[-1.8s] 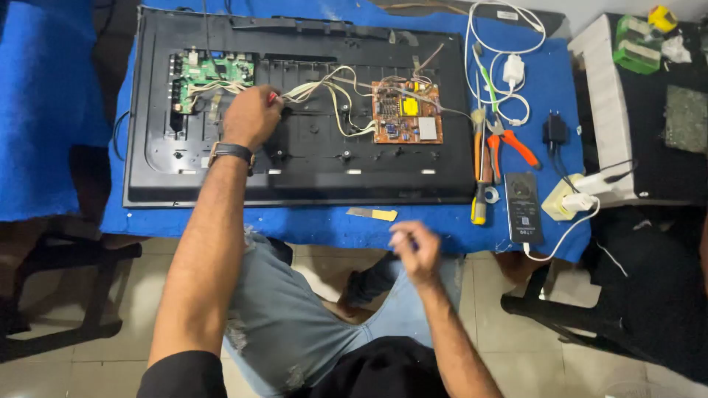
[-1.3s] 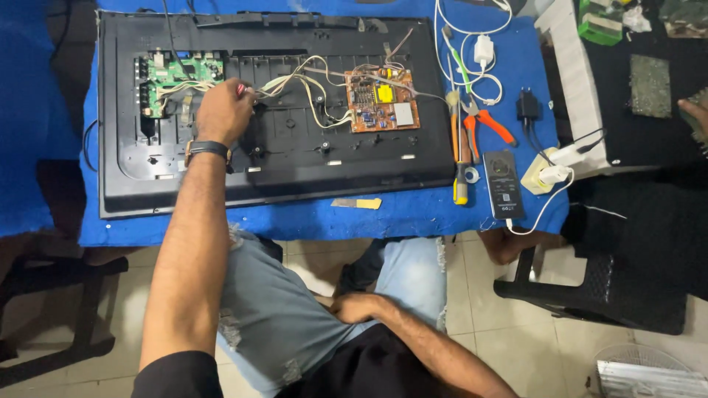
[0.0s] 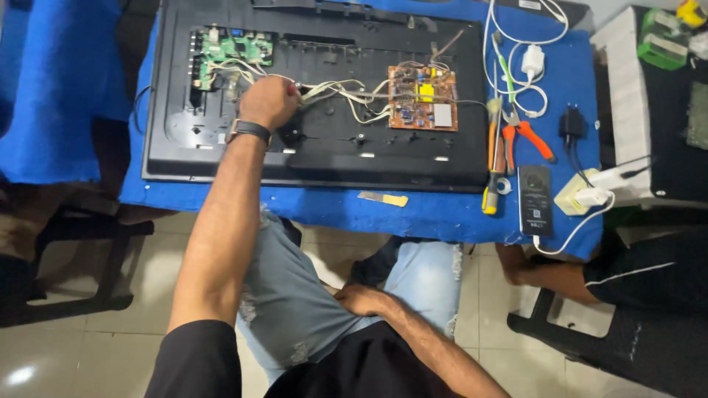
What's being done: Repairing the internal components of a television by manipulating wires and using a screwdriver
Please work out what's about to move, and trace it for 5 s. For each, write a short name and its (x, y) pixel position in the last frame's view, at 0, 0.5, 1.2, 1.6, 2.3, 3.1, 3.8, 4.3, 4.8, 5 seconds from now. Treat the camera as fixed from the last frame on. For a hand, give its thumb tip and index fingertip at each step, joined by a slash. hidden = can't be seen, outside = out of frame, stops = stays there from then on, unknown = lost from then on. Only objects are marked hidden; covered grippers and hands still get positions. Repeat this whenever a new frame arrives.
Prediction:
red-handled screwdriver: (295, 88) (293, 88) hidden hidden hidden (283, 86) (276, 85) (269, 79) (268, 88) (268, 89)
left hand: (291, 90)/(286, 99) (288, 97)/(287, 94) (284, 93)/(286, 90) (288, 104)/(289, 97) (281, 101)/(288, 86) (282, 89)/(288, 83) (285, 91)/(286, 91) (279, 87)/(274, 92) (276, 97)/(281, 100) (278, 97)/(281, 100)
right hand: (335, 303)/(333, 307) (330, 299)/(328, 300) (331, 297)/(332, 295) (327, 292)/(331, 294) (329, 291)/(330, 289) (322, 285)/(335, 293) (356, 269)/(346, 268) (543, 377)/(561, 388) (373, 180)/(378, 200) (474, 101)/(467, 79)

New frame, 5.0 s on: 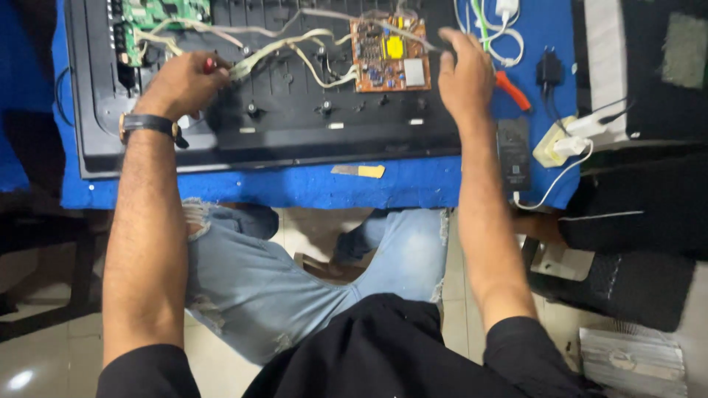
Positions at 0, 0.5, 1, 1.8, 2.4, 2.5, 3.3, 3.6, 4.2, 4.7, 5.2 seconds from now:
red-handled screwdriver: (210, 64) (211, 62) (210, 60) (208, 57) (205, 48) (203, 39) (281, 198) (293, 201) (288, 197) (283, 184) (266, 182)
grey ribbon cable with small circuit board: (393, 29) (389, 35) (377, 43) (378, 54) (372, 86) (373, 86) (364, 89) (368, 86) (376, 95) (376, 100) (412, 98)
black flat-screen television with exposed boards: (263, 69) (263, 69) (263, 69) (263, 69) (263, 69) (263, 69) (263, 69) (263, 69) (263, 69) (276, 59) (287, 55)
left hand: (224, 73)/(229, 75) (222, 74)/(232, 69) (219, 73)/(233, 69) (220, 70)/(229, 67) (220, 53)/(229, 45) (222, 40)/(227, 37) (281, 168)/(284, 166) (274, 170)/(276, 163) (275, 163)/(278, 155) (269, 156)/(275, 151) (268, 150)/(266, 156)
right hand: (449, 58)/(440, 32) (445, 63)/(450, 62) (466, 62)/(470, 63) (468, 77)/(474, 73) (451, 124)/(456, 123) (448, 128)/(454, 128) (439, 138)/(448, 135) (437, 135)/(447, 135) (437, 136)/(447, 134) (435, 138)/(445, 138) (465, 133)/(475, 134)

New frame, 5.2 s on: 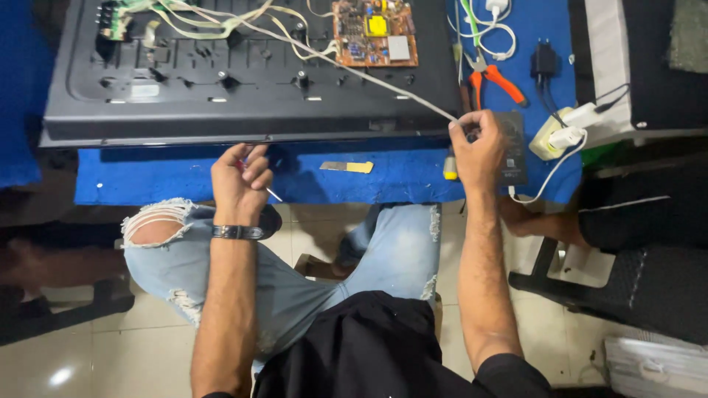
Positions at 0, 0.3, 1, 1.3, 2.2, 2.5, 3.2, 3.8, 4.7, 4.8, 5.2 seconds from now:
red-handled screwdriver: (248, 172) (242, 171) (249, 173) (260, 181) (268, 197) (313, 175) (302, 90) (245, 49) (223, 60) stops
grey ribbon cable with small circuit board: (382, 83) (380, 87) (407, 90) (413, 100) (387, 109) (375, 116) (381, 86) (323, 20) (303, 48) (300, 48) (307, 56)
black flat-screen television with exposed boards: (260, 44) (253, 38) (239, 54) (248, 62) (254, 58) stops
left hand: (249, 141)/(248, 146) (241, 142)/(247, 138) (248, 144)/(253, 140) (256, 152)/(257, 153) (267, 159)/(273, 157) (339, 173)/(346, 176) (334, 104)/(327, 100) (279, 42)/(275, 26) (266, 45)/(258, 19) stops
right hand: (450, 125)/(460, 125) (449, 141)/(459, 139) (499, 144)/(508, 134) (528, 141)/(524, 134) (486, 133)/(480, 123) (453, 132)/(446, 121) (431, 142)/(429, 136) (413, 157)/(411, 155) stops

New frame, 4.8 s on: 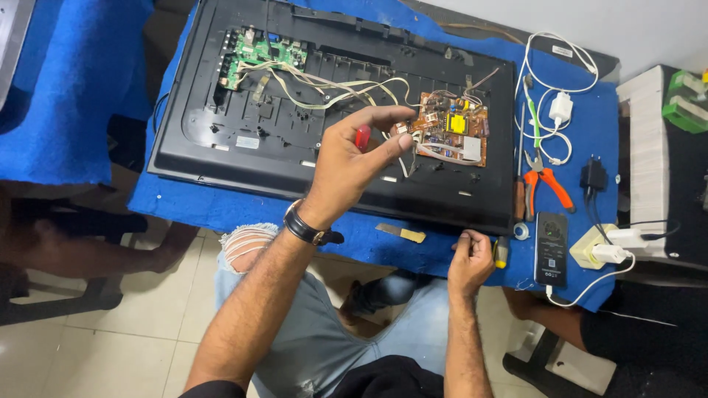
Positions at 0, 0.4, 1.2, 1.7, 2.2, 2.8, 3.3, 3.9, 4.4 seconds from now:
red-handled screwdriver: (363, 138) (362, 134) (357, 132) (357, 131) (361, 134) (409, 184) (412, 208) (417, 229) (390, 251)
grey ribbon cable with small circuit board: (445, 148) (445, 153) (437, 162) (431, 162) (439, 162) (463, 216) (476, 210) (452, 202) (454, 201)
left hand: (416, 137)/(410, 111) (411, 131)/(405, 108) (396, 125)/(405, 109) (394, 121)/(407, 111) (401, 128)/(410, 109) (430, 177)/(446, 140) (420, 199)/(461, 154) (414, 163)/(434, 141) (412, 157)/(430, 133)
right hand: (466, 234)/(464, 233) (466, 236)/(464, 233) (465, 234)/(463, 232) (464, 235)/(463, 232) (463, 234)/(462, 232) (423, 250)/(438, 212) (416, 234)/(419, 194) (456, 275)/(439, 245) (395, 283)/(383, 264)

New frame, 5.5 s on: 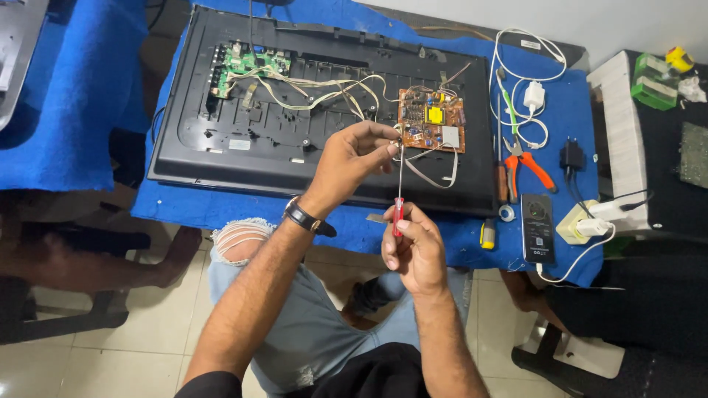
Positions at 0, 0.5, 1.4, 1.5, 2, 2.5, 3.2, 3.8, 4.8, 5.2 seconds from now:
red-handled screwdriver: (399, 203) (402, 204) (407, 199) (406, 199) (403, 200) (395, 204) (399, 210) (448, 194) (437, 200) (435, 201)
grey ribbon cable with small circuit board: (431, 182) (433, 185) (430, 196) (429, 197) (424, 194) (413, 198) (392, 201) (385, 202) (407, 198) (407, 197)
left hand: (397, 149)/(399, 134) (398, 153)/(398, 139) (393, 147)/(395, 135) (391, 145)/(395, 134) (387, 142)/(394, 131) (381, 140)/(392, 128) (380, 138)/(392, 130) (370, 129)/(383, 121) (402, 136)/(404, 136) (403, 130)/(405, 134)
right hand: (399, 222)/(387, 214) (404, 221)/(391, 214) (409, 219)/(395, 211) (408, 220)/(395, 211) (405, 221)/(393, 211) (398, 224)/(386, 213) (399, 233)/(387, 221) (444, 210)/(438, 204) (432, 215)/(428, 212) (430, 214)/(427, 213)

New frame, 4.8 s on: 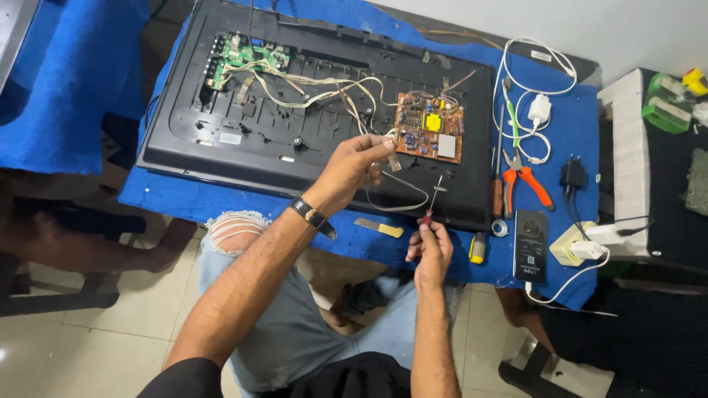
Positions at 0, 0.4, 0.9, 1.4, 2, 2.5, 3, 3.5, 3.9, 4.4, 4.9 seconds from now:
grey ribbon cable with small circuit board: (394, 209) (393, 207) (393, 195) (392, 193) (397, 196) (405, 186) (400, 191) (399, 195) (400, 194) (423, 161) (409, 112)
left hand: (393, 144)/(396, 144) (394, 139)/(397, 142) (385, 118)/(389, 120) (377, 120)/(379, 119) (386, 126)/(384, 122) (383, 128)/(385, 105) (382, 126)/(387, 111) (385, 124)/(391, 117) (383, 125)/(389, 109) (386, 127)/(382, 115) (344, 98)/(343, 79)

